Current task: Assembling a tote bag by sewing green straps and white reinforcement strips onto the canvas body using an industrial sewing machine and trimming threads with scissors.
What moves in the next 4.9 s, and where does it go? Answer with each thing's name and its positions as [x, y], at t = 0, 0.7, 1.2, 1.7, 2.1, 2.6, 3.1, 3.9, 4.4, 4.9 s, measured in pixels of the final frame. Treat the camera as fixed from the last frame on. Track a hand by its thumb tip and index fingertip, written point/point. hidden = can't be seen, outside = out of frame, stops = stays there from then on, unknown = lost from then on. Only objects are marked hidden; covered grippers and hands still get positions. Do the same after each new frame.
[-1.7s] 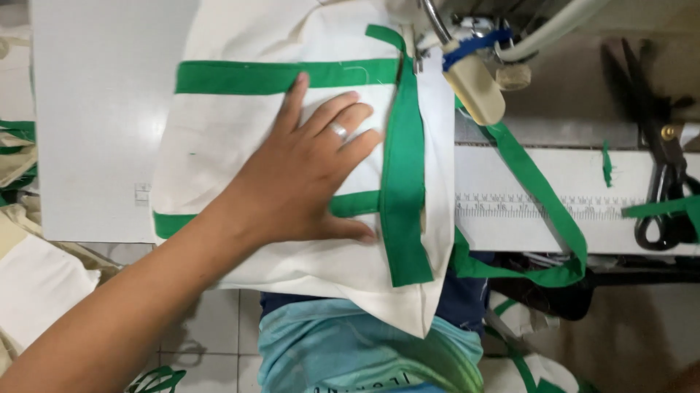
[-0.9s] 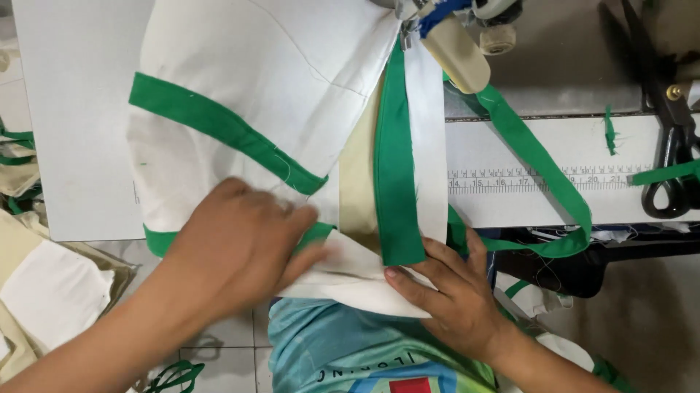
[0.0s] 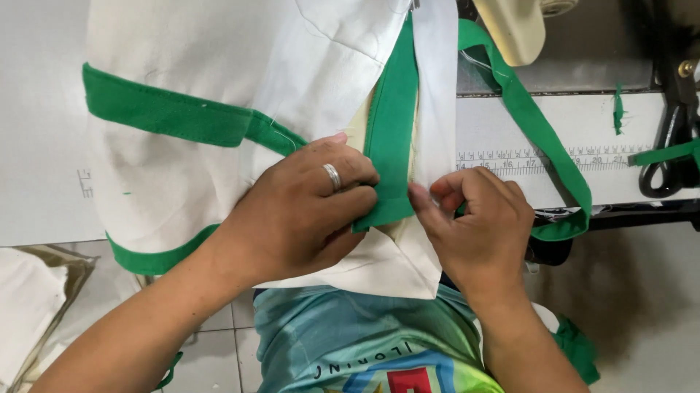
white canvas tote bag with green straps: [276, 133] [269, 137] [267, 137] [265, 135] [279, 131] [276, 127] [274, 138] [257, 107] [243, 79] [271, 81]
left hand: [359, 215]/[355, 212] [368, 213]/[366, 217] [360, 215]/[366, 215] [417, 235]/[424, 220] [419, 217]/[412, 219] [420, 250]/[427, 216] [424, 168]/[416, 120] [418, 141]/[416, 67] [414, 102]/[409, 30] [292, 238]/[308, 220]
right hand: [413, 189]/[439, 203] [430, 176]/[446, 194] [427, 172]/[433, 180] [443, 183]/[439, 183] [445, 195]/[433, 173] [436, 205]/[432, 189] [446, 122]/[442, 91] [435, 105]/[425, 32] [437, 95]/[431, 20] [413, 247]/[412, 234]

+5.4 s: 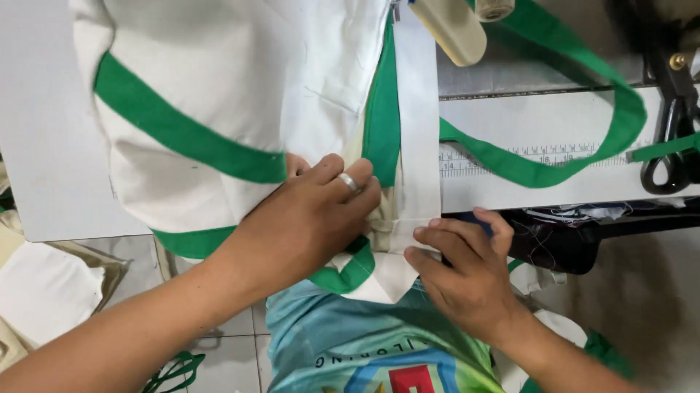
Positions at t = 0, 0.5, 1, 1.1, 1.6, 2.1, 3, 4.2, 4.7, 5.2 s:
white canvas tote bag with green straps: [268, 120] [263, 127] [265, 134] [267, 135] [265, 131] [264, 130] [257, 102] [261, 111] [259, 109] [249, 76]
left hand: [321, 193]/[354, 198] [339, 179]/[346, 203] [354, 190]/[371, 172] [357, 191]/[374, 175] [363, 198]/[394, 173] [364, 192]/[399, 175] [400, 151]/[379, 58] [387, 175]/[399, 118] [380, 189]/[397, 128] [371, 161]/[393, 95]
right hand: [423, 253]/[411, 258] [393, 190]/[412, 204] [411, 186]/[418, 196] [409, 186]/[417, 193] [404, 180]/[413, 176] [414, 179]/[414, 180] [411, 185]/[404, 171] [410, 194]/[403, 181] [411, 139]/[410, 102] [406, 132]/[404, 88]

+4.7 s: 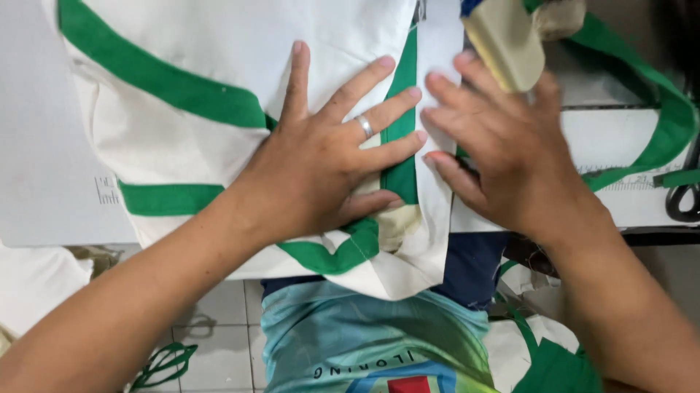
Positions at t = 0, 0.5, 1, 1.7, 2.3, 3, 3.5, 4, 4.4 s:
white canvas tote bag with green straps: [260, 109] [249, 69] [237, 30] [239, 40] [237, 38] [229, 42] [220, 47] [230, 45] [228, 48]
left hand: [392, 201]/[417, 138] [384, 170]/[414, 99] [386, 120]/[411, 45] [375, 118]/[364, 88] [389, 105]/[374, 91] [398, 58]/[390, 45] [396, 40]/[390, 54] [398, 46]/[394, 51] [393, 45]/[393, 50]
right hand: [429, 147]/[432, 108] [424, 138]/[425, 90] [432, 103]/[431, 44] [428, 143]/[407, 140] [416, 111]/[428, 94] [420, 44]/[426, 51] [451, 50]/[435, 25] [414, 30]/[427, 33] [422, 31]/[431, 32]

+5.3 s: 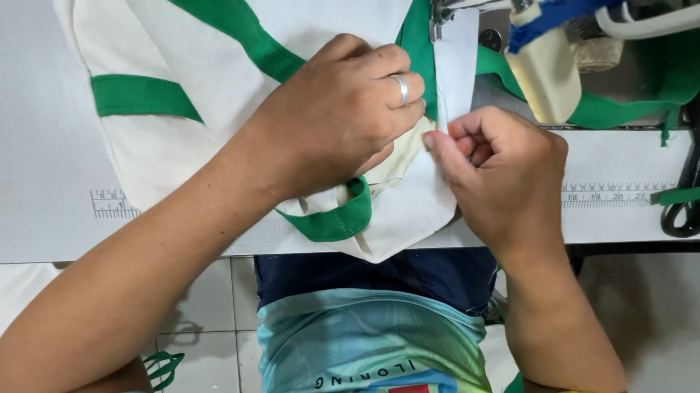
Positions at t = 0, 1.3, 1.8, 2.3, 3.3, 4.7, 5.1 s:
white canvas tote bag with green straps: [268, 71] [268, 60] [273, 50] [272, 47] [269, 48] [288, 15] [201, 85]
left hand: [392, 123]/[394, 120] [405, 135]/[410, 116] [412, 132]/[428, 110] [410, 143]/[422, 117] [407, 143]/[434, 102] [362, 105]/outside [383, 338]/[375, 336]
right hand: [427, 136]/[451, 140] [442, 138]/[433, 140] [441, 162]/[436, 144] [447, 216]/[442, 213] [450, 135]/[449, 97] [477, 101]/[437, 85] [420, 167]/[423, 131]

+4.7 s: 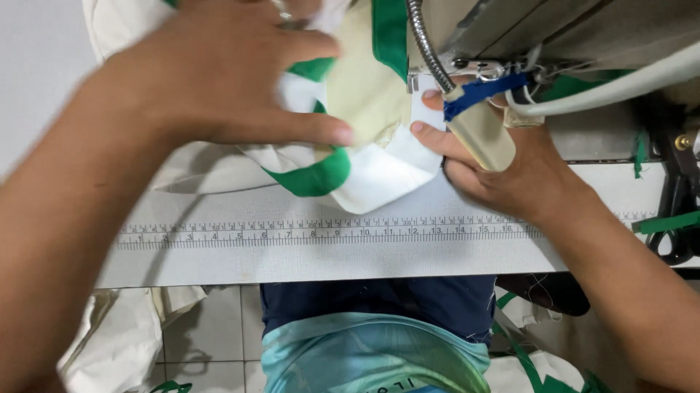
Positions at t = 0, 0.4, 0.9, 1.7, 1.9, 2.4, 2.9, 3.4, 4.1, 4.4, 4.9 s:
white canvas tote bag with green straps: [284, 76] [211, 137] [186, 168] [189, 148] [181, 155] [197, 164] [207, 161] [209, 150] [198, 150] [202, 147] [201, 166]
left hand: [347, 147]/[334, 48] [366, 356]/[358, 354] [382, 247]/[338, 157] [386, 236]/[364, 179] [423, 200]/[384, 206] [425, 175]/[423, 172] [420, 174]/[419, 176] [442, 143]/[395, 168] [440, 117]/[413, 146] [435, 131]/[417, 153] [410, 215]/[390, 231]
right hand: [453, 139]/[415, 127] [405, 198]/[405, 166] [432, 256]/[413, 247] [437, 281]/[418, 263] [441, 278]/[420, 265] [450, 278]/[431, 273] [445, 292]/[428, 279] [431, 290]/[418, 282] [432, 284]/[417, 276] [428, 280]/[412, 270] [422, 279]/[411, 277]

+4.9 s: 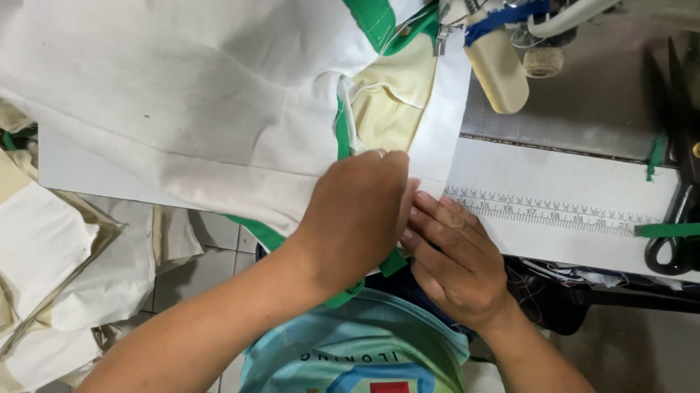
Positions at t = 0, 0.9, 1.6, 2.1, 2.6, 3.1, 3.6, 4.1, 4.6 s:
white canvas tote bag with green straps: [224, 93] [230, 97] [228, 108] [229, 99] [230, 85] [230, 89] [230, 76] [232, 65] [240, 52]
left hand: [412, 182]/[391, 194] [414, 181]/[410, 154] [402, 184]/[399, 184] [397, 183]/[399, 187] [406, 204]/[430, 127] [403, 212]/[418, 130] [400, 195]/[418, 112] [402, 179]/[419, 99] [411, 156]/[428, 76]
right hand: [413, 243]/[403, 237] [413, 245]/[402, 237] [414, 198]/[416, 172] [412, 203]/[419, 176] [415, 208]/[423, 174] [416, 215]/[430, 106] [413, 197]/[434, 92] [422, 187]/[444, 75] [434, 168]/[454, 55]

